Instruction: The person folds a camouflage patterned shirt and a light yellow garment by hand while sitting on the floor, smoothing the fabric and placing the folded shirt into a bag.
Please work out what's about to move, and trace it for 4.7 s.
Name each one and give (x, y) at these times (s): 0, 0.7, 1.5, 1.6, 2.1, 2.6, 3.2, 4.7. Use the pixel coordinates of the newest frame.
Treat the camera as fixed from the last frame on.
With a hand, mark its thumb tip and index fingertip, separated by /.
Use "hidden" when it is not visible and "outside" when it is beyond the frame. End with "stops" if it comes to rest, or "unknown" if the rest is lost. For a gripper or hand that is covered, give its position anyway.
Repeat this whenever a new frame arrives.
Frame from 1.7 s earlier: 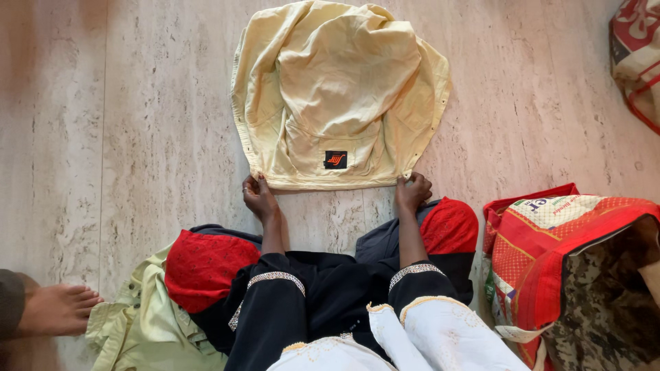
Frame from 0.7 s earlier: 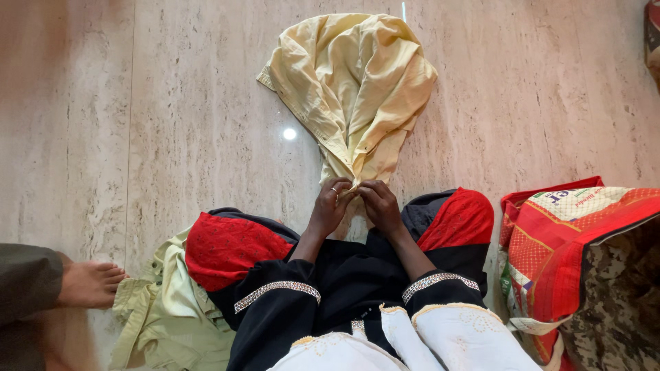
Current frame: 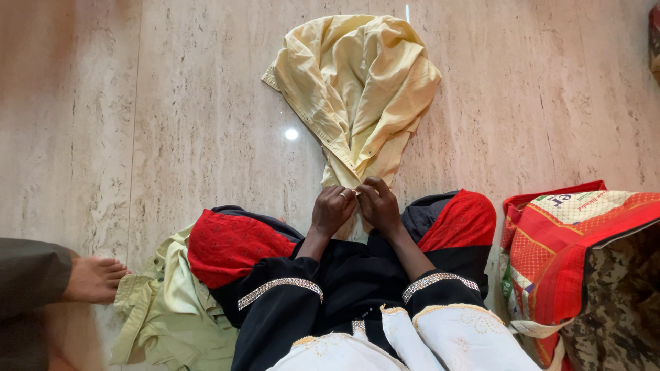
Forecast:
left hand: (354, 198)/(351, 197) (351, 193)/(352, 186) (340, 179)/(337, 175) (335, 179)/(332, 171) (339, 175)/(336, 170) (339, 158)/(334, 160) (355, 195)/(353, 195) (353, 197)/(353, 195)
right hand: (360, 195)/(359, 187) (357, 195)/(362, 186) (356, 204)/(348, 199) (356, 207)/(347, 199) (345, 177)/(346, 174) (371, 147)/(372, 145) (363, 195)/(362, 190) (360, 206)/(360, 191)

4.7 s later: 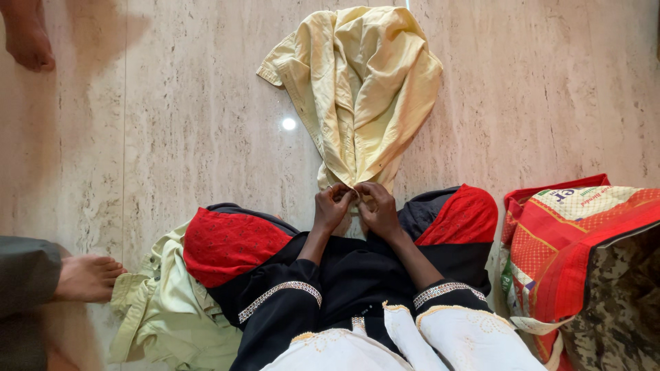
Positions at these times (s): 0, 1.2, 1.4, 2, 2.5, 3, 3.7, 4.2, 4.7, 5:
light yellow button-up shirt: (357, 89) (355, 89) (354, 90) (347, 90) (349, 90) (354, 92) (357, 100) stops
left hand: (351, 191)/(352, 190) (346, 181)/(347, 179) (335, 176)/(336, 174) (339, 177)/(335, 166) (326, 160)/(325, 167) (360, 183)/(354, 184) (356, 198)/(356, 197) stops
right hand: (358, 201)/(358, 186) (363, 196)/(358, 189) (360, 190)/(360, 180) (358, 154)/(357, 141) (351, 152)/(353, 149) (365, 178)/(367, 173) (366, 193)/(365, 189) (363, 200)/(361, 192) (363, 198)/(366, 192) (366, 198)/(368, 190)

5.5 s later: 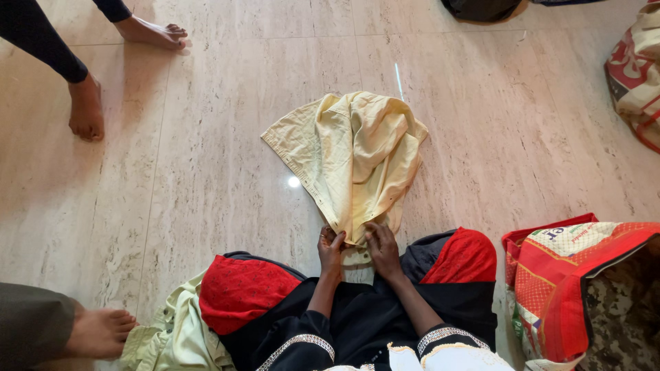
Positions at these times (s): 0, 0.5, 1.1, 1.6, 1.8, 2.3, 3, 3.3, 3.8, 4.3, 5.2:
left hand: (344, 232)/(339, 224) (348, 234)/(345, 226) (350, 235)/(347, 225) (330, 193)/(331, 196) (346, 183)/(343, 183) (342, 220)/(343, 223) (349, 234)/(342, 226) (348, 234)/(342, 227) (351, 239)/(351, 233) (353, 240)/(352, 235) (355, 240)/(351, 223)
right hand: (368, 235)/(368, 225) (364, 214)/(361, 211) (355, 213)/(357, 209) (383, 194)/(378, 192) (412, 172)/(408, 167) (363, 223)/(361, 216) (355, 235)/(354, 228) (356, 234)/(356, 224) (358, 236)/(358, 232) (358, 246)/(358, 231) (372, 228)/(381, 204)

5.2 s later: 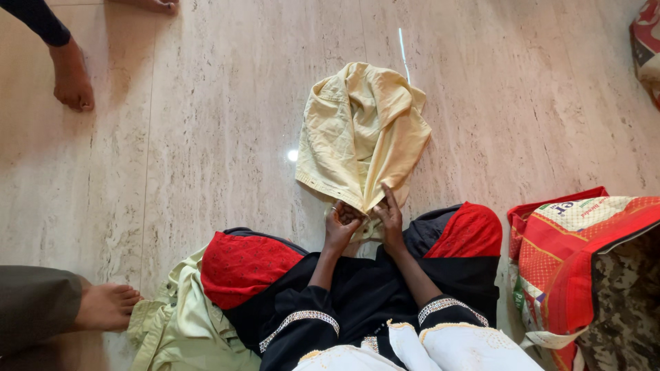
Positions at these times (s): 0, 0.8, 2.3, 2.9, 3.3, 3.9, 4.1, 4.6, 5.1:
left hand: (359, 218)/(355, 202) (336, 197)/(341, 196) (350, 210)/(343, 207) (351, 213)/(346, 208) (349, 215)/(349, 209) (351, 216)/(348, 212) (352, 215)/(350, 212) (358, 215)/(354, 208) (345, 202)/(345, 207)
right hand: (377, 208)/(387, 183) (392, 181)/(396, 171) (354, 210)/(360, 205) (356, 215)/(361, 214) (357, 210)/(365, 212) (357, 221)/(364, 214) (357, 218)/(365, 216) (364, 217)/(360, 203) (364, 201)/(380, 175)

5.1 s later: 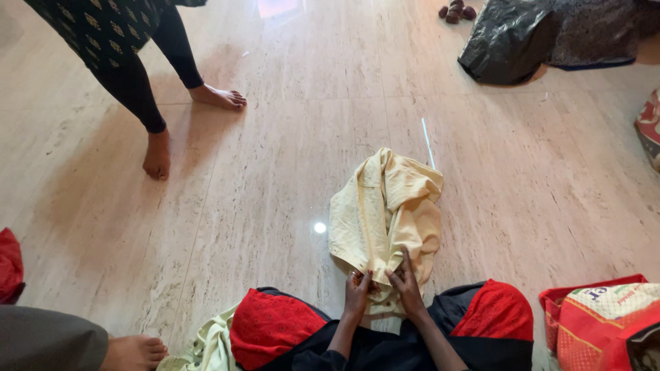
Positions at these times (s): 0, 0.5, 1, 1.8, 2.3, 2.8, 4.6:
left hand: (370, 271)/(371, 277) (373, 270)/(376, 269) (372, 268)/(374, 270) (373, 271)/(375, 272) (377, 276)/(371, 282) (368, 272)/(368, 275) (180, 331)/(181, 340)
right hand: (389, 271)/(404, 246) (387, 258)/(392, 244) (444, 259)/(450, 252) (375, 261)/(373, 257) (388, 276)/(386, 272) (400, 274)/(398, 267) (387, 286)/(385, 277)

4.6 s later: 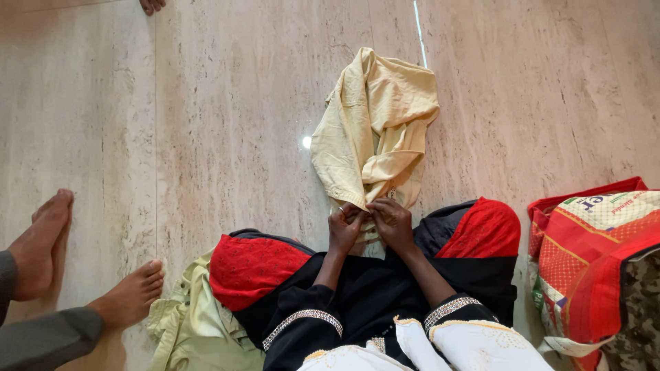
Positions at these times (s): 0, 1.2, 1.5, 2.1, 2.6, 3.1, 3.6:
left hand: (162, 270)/(164, 279) (157, 267)/(153, 281) (155, 265)/(148, 279) (154, 267)/(150, 278) stops
right hand: (373, 212)/(369, 203) (373, 211)/(372, 205) (376, 210)/(370, 203) (375, 176)/(370, 155) (360, 172)/(363, 164) (361, 173)/(367, 170) (365, 199)/(365, 194)

